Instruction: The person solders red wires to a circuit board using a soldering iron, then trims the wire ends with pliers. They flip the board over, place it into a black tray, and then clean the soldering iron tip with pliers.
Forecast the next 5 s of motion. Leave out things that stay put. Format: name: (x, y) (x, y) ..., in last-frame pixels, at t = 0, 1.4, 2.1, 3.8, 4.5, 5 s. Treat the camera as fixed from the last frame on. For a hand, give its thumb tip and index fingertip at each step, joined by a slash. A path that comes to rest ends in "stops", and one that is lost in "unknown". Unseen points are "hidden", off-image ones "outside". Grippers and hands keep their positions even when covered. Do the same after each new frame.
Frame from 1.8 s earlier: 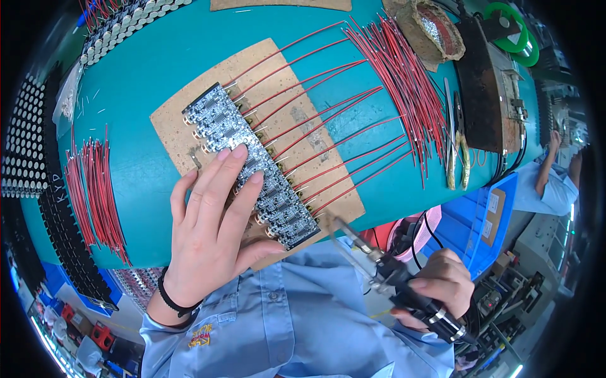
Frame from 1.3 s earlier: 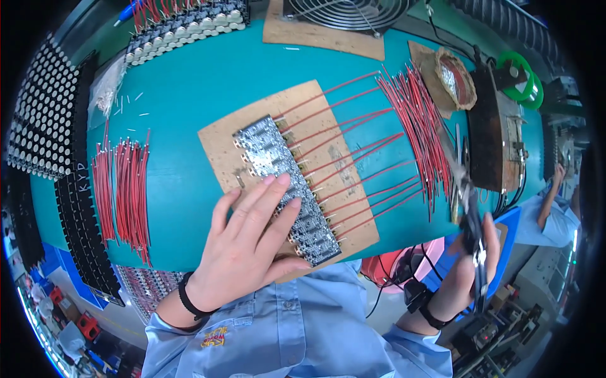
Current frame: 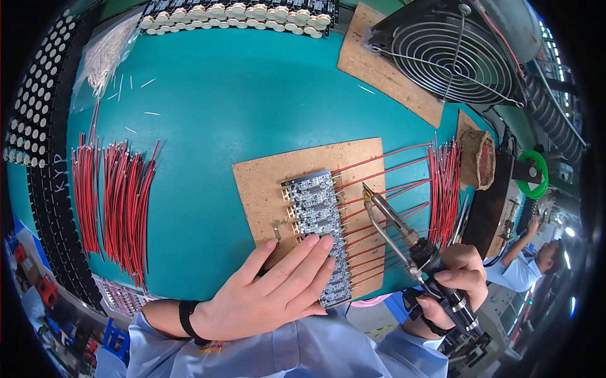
black soldering iron: (428, 261) (404, 275) (486, 239) (398, 297) (400, 301) (394, 305)
right hand: (404, 304)/(435, 276) (391, 310)/(414, 285) (479, 240)/(499, 229) (412, 329)/(417, 304) (414, 330)/(417, 306) (408, 332)/(412, 309)

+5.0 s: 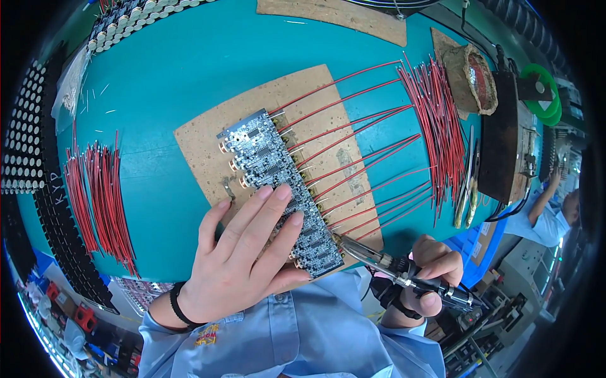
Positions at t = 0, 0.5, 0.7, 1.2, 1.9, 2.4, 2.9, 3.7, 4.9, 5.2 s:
black soldering iron: (402, 271) (413, 267) (439, 242) (437, 238) (446, 239) (472, 198) (472, 233) (470, 241) (438, 220) (430, 228)
circuit board strip with red wires: (284, 193) (284, 193) (284, 193) (284, 193) (285, 207) (103, 371) (130, 287) (149, 229) hidden hidden
left hand: (306, 272)/(293, 219) (307, 272)/(294, 219) (305, 271)/(293, 219) (266, 294)/(245, 238) (237, 183)/(219, 145) outside (119, 301)/(119, 302) (179, 217)/(155, 226) (71, 60)/(72, 62) (206, 373)/(194, 355)
right hand: (422, 305)/(426, 274) (435, 313)/(438, 273) (447, 291)/(450, 251) (420, 287)/(443, 243) (434, 263)/(450, 229) (471, 233)/(480, 209) (480, 263)/(475, 243) (474, 273)/(473, 254) (423, 244)/(447, 218) (412, 261)/(439, 226)

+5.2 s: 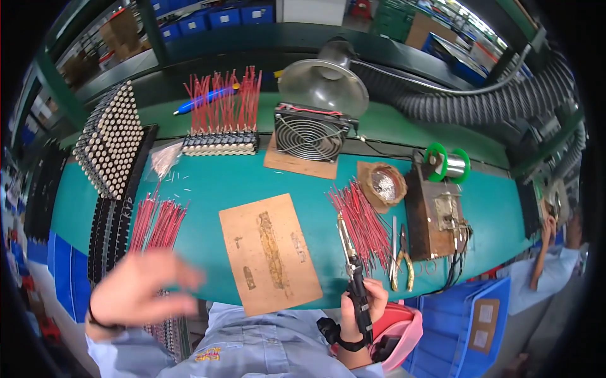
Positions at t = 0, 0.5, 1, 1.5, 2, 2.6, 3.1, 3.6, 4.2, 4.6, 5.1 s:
black soldering iron: (356, 279) (268, 268) (270, 270) (294, 292) (302, 297) (306, 303) (306, 304) (306, 301) (306, 300) (305, 292) (298, 291)
yellow-handled pliers: (402, 258) (402, 258) (402, 258) (420, 265) (432, 294) (352, 316) (349, 321) (334, 337) (337, 336) (322, 333) (384, 319)
left hand: (192, 293)/(194, 278) (277, 302)/(293, 287) (269, 290)/(283, 281) (294, 322)/(304, 312) (296, 330)/(303, 317) (295, 329)/(296, 314) (296, 330)/(293, 315) (297, 323)/(289, 313) (295, 324)/(290, 313) (297, 315)/(291, 307) (296, 323)/(307, 310)
right hand: (343, 300)/(366, 279) (261, 309)/(281, 273) (419, 283)/(425, 279) (426, 275)/(422, 282) (445, 312)/(434, 309) (365, 337)/(386, 341) (366, 340)/(387, 345) (350, 355)/(364, 361) (356, 353)/(372, 356) (341, 351)/(355, 357) (391, 342)/(405, 346)

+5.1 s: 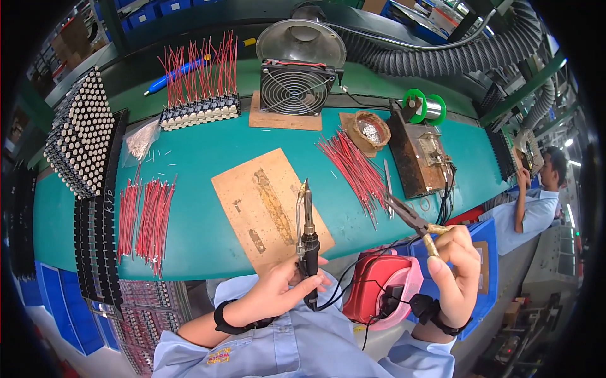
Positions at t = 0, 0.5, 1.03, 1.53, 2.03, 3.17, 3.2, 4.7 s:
black soldering iron: (310, 246) (319, 250) (308, 242) (313, 229) (321, 229) (340, 241) (340, 241) (302, 214)
yellow-handled pliers: (423, 228) (401, 241) (470, 196) (454, 191) stops
left hand: (317, 278)/(322, 263) (325, 285)/(333, 270) (317, 279)/(324, 258) (317, 264)/(319, 238) (325, 270)/(324, 240) (327, 274)/(332, 255) (324, 271)/(327, 252) (322, 239)/(324, 235)
right hand: (421, 267)/(434, 269) (411, 265)/(417, 271) (472, 200)/(464, 206) (464, 191)/(464, 199) (331, 274)/(331, 267) (330, 259)/(337, 253) (330, 260)/(336, 254) (341, 345)/(333, 320)

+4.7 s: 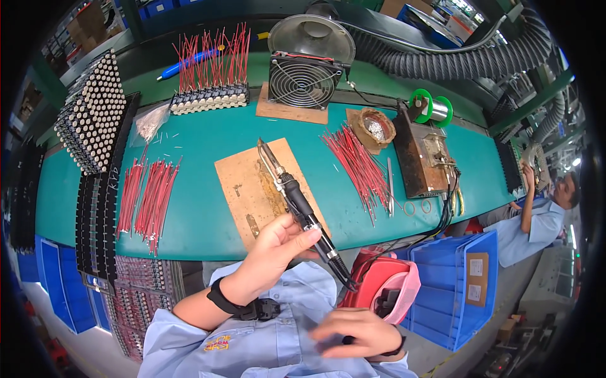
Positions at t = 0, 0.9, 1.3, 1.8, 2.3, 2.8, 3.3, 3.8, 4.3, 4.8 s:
black soldering iron: (298, 203) (422, 128) (390, 125) (418, 125) (422, 129) (417, 138) stops
black circuit board strip with red wires: (210, 94) (210, 94) (210, 94) (210, 94) (210, 94) (210, 94) (210, 94) (208, 96) (210, 95) (199, 89)
left hand: (317, 230)/(320, 227) (271, 267)/(282, 256) (224, 259)/(232, 255) (216, 254)/(224, 251) (162, 237)/(167, 233) (159, 235)/(162, 224) (153, 111)/(154, 108) (173, 106)/(173, 100) (180, 107)/(178, 102) (163, 100)/(165, 95)
right hand: (328, 342)/(322, 315) (446, 175)/(428, 160) (411, 152)/(392, 138) (435, 167)/(420, 146) (438, 176)/(422, 155) (436, 177)/(412, 155) (255, 83)/(246, 75) (245, 102)/(243, 93) (249, 101)/(242, 95) (254, 96)/(242, 91)

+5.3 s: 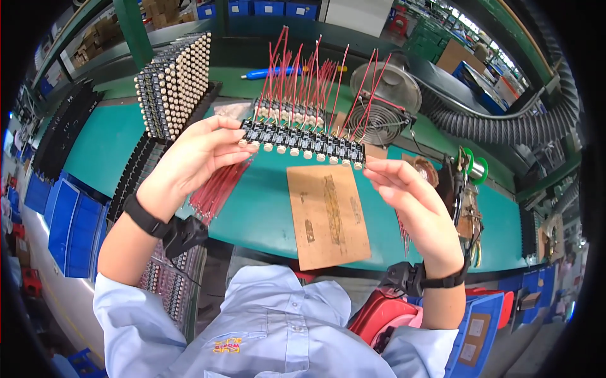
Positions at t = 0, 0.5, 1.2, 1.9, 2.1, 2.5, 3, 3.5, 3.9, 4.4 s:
black circuit board strip with red wires: (303, 142) (292, 187) (290, 176) (326, 206) (332, 207) (332, 202) hidden hidden hidden hidden
brown cardboard sheet: (328, 216) (325, 217) (378, 271) (339, 277) (338, 269) (342, 259) (345, 246) (339, 242) (338, 237) (342, 227)
left hand: (238, 130)/(238, 127) (224, 181)/(225, 171) (229, 177)/(232, 171) (272, 209)/(273, 203) (276, 215)/(278, 207) (281, 220)/(283, 210) (284, 218)/(286, 207) (270, 210)/(274, 200) (266, 206)/(271, 197) (269, 216)/(269, 204)
right hand: (384, 193)/(370, 169) (327, 263)/(335, 232) (417, 317)/(420, 296) (406, 253)/(396, 239) (402, 246)/(395, 233) (401, 240)/(396, 230) (402, 235)/(398, 228) (393, 226)/(389, 226) (389, 218)/(384, 217) (393, 214)/(391, 213)

